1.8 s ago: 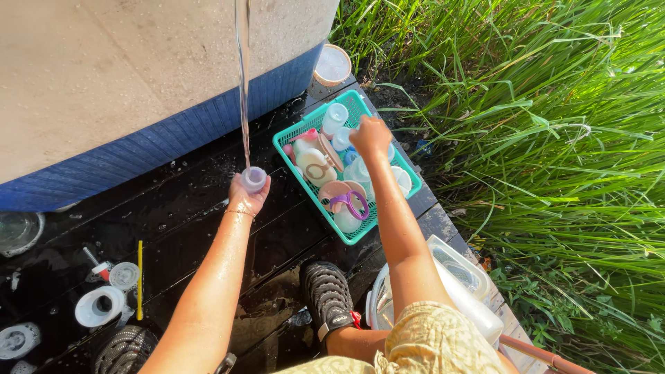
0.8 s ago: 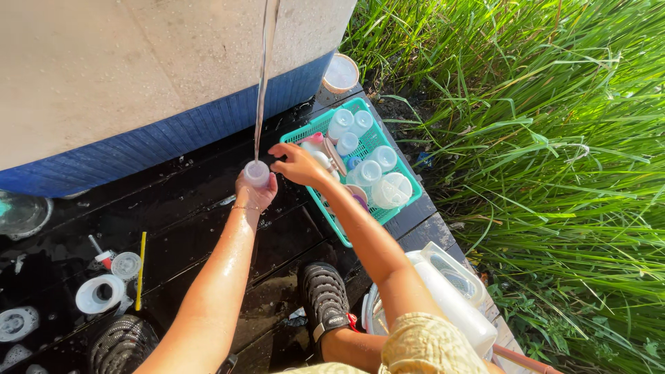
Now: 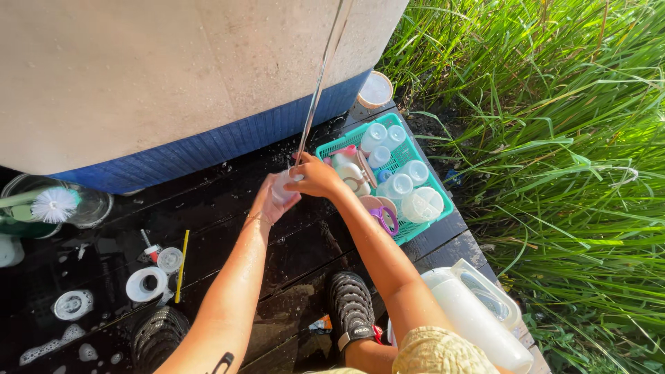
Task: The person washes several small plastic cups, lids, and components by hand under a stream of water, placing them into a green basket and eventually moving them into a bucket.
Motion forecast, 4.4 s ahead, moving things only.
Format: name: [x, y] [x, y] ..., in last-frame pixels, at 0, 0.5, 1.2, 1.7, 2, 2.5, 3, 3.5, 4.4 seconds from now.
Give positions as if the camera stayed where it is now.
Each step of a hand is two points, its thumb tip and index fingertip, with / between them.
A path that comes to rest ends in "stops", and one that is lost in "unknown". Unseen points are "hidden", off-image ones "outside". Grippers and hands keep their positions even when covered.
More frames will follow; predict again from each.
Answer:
small baby bottle with pink print: [284, 187] [281, 185] [289, 175] [272, 165] [295, 148] [398, 138] [392, 161] [400, 144] [401, 153]
left hand: [272, 175]/[288, 176] [270, 169]/[284, 168] [264, 170]/[269, 168] [269, 157]/[280, 151] [285, 145]/[300, 141] [292, 167]/[299, 167] [291, 177]/[295, 177] [295, 175]/[301, 176] [216, 210]/[219, 212]
right hand: [290, 184]/[294, 172] [274, 179]/[288, 160] [299, 162]/[282, 171] [264, 182]/[258, 162] [287, 169]/[281, 141] [392, 143]/[395, 132] [388, 162]/[392, 152] [395, 153]/[401, 139] [278, 179]/[268, 174]

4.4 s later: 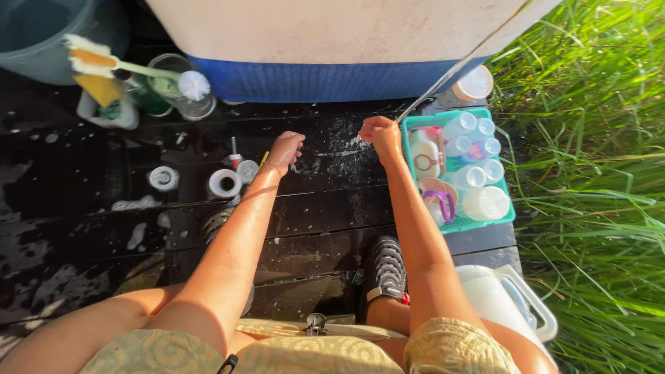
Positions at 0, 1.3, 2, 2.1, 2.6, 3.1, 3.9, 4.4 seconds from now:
clear bottle nipple: [247, 171] [378, 133] [400, 123] [392, 122] [396, 112] [403, 112] [402, 109] [437, 96]
white bottle collar ring: [226, 183] [324, 177] [336, 166] [336, 166] [336, 166] [336, 166] [371, 149] [398, 130]
left hand: [301, 137]/[302, 140] [316, 177]/[314, 170] [386, 123]/[395, 122] [389, 122]/[391, 121] [378, 113]/[385, 123] [386, 113]/[392, 111] [382, 145]/[370, 139] [384, 111]/[398, 123]
right hand: [371, 130]/[362, 122] [385, 134]/[382, 128] [396, 119]/[392, 123] [390, 128]/[389, 128] [385, 110]/[394, 107] [388, 111]/[392, 113] [390, 109]/[391, 96] [425, 91]/[421, 78]

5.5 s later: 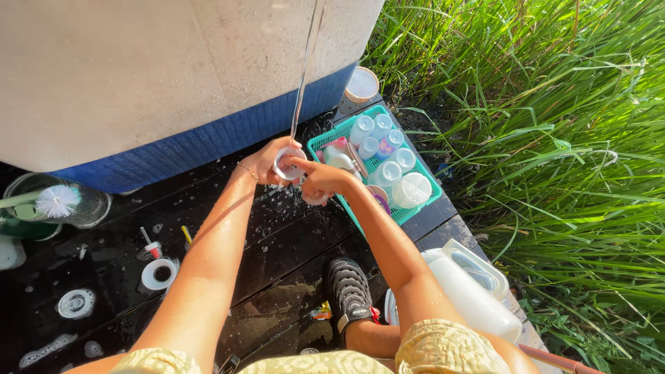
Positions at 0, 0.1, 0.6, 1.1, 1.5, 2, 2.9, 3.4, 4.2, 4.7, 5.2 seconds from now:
clear bottle nipple: [314, 195] [324, 193] [246, 146] [255, 146] [266, 150] [277, 149] [273, 166] [269, 175] [274, 175] [263, 172] [259, 169]
white bottle collar ring: [290, 163] [295, 173] [269, 174] [283, 178] [285, 170] [278, 165] [275, 168] [270, 178] [276, 179] [265, 174] [257, 169]
left hand: [296, 143]/[304, 163] [307, 152]/[304, 172] [265, 145]/[268, 149] [268, 147]/[282, 152] [264, 137]/[286, 143] [266, 136]/[276, 137] [269, 148]/[282, 154] [270, 155]/[281, 162] [280, 154]/[279, 162] [263, 152]/[270, 156] [239, 153]/[257, 158]
right hand: [310, 190]/[287, 167] [317, 185]/[294, 175] [247, 143]/[250, 134] [255, 141]/[252, 131] [279, 152]/[268, 136] [283, 145]/[279, 139] [280, 157]/[288, 143] [271, 169]/[278, 161] [278, 164]/[281, 161] [266, 168]/[269, 158] [268, 158]/[263, 155]

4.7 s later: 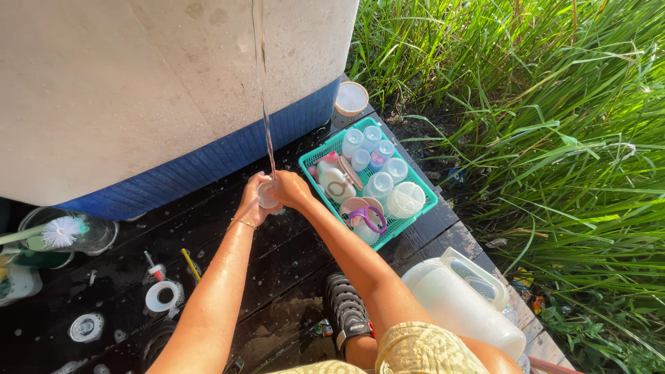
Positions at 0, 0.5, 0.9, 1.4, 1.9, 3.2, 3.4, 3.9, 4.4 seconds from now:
clear bottle nipple: [268, 193] [264, 191] [270, 191] [269, 194] [271, 193] [283, 185] [278, 181] [281, 184] [353, 180]
white bottle collar ring: [268, 195] [260, 191] [268, 192] [267, 195] [270, 195] [283, 185] [278, 181] [281, 184] [353, 182]
left hand: [265, 174]/[273, 177] [244, 177]/[262, 180] [256, 177]/[274, 185] [263, 184]/[269, 184] [259, 186]/[266, 186] [289, 189]/[269, 156] [256, 177]/[262, 178] [264, 166]/[286, 169] [356, 168]/[359, 174]
right hand: [271, 189]/[273, 179] [271, 179]/[267, 177] [269, 187]/[269, 184] [276, 187]/[273, 182] [274, 183]/[277, 184] [285, 170]/[270, 179] [286, 156]/[271, 175] [275, 194]/[276, 173] [379, 197]/[383, 170]

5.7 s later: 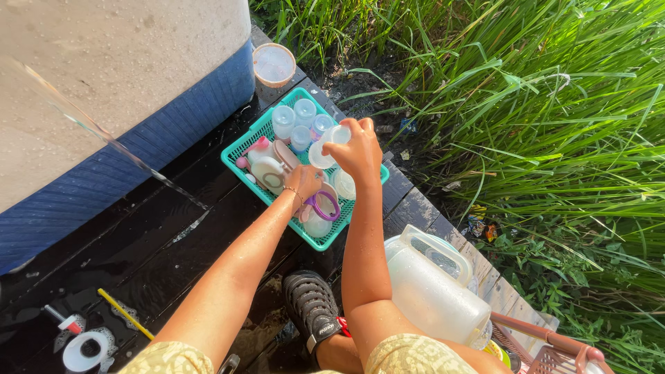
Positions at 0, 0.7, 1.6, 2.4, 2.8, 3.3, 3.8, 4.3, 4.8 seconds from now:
white bottle collar ring: [85, 351] [85, 351] [85, 351] [85, 351] [85, 351] [92, 347] [135, 302] [136, 297] [136, 292]
clear bottle nipple: outside outside outside outside outside outside [38, 302] [175, 184] [168, 180]
wide clear baby bottle: [336, 138] [314, 148] [300, 143] [293, 149] stops
left hand: [318, 179]/[319, 174] [220, 150]/[224, 152] [208, 174]/[215, 174] [109, 218]/[114, 213] [55, 309]/[54, 306] [76, 359]/[40, 365] [103, 259]/[88, 257] [199, 157]/[210, 160] [184, 154]/[196, 160]
right hand: [325, 151]/[342, 126] [305, 161]/[320, 134] [296, 155]/[312, 132] [192, 178]/[186, 178] [171, 210]/[166, 214] [139, 305]/[135, 301] [180, 259]/[182, 245] [189, 161]/[205, 154] [190, 162]/[198, 166]

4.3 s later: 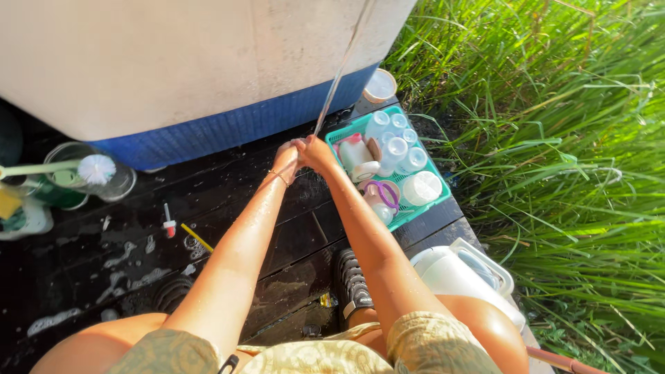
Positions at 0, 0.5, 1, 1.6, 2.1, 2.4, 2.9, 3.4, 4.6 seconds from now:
white bottle collar ring: [238, 231] [241, 226] [245, 221] [245, 221] [245, 221] [245, 220] [245, 218] [293, 161] [308, 162]
clear bottle nipple: [300, 149] [301, 143] [297, 138] [296, 145] [297, 146] [290, 150] [297, 136] [301, 116] [306, 111]
left hand: [301, 140]/[306, 145] [291, 134]/[296, 141] [291, 145]/[288, 146] [280, 138]/[289, 146] [293, 150]/[302, 154] [280, 152]/[288, 154] [258, 231]/[246, 213] [279, 144]/[288, 152] [293, 129]/[307, 139]
right hand: [296, 139]/[308, 139] [297, 140]/[300, 146] [293, 141]/[298, 142] [288, 139]/[295, 142] [291, 140]/[300, 142] [285, 146]/[289, 143] [287, 135]/[289, 136] [282, 119]/[294, 138] [283, 116]/[287, 134]

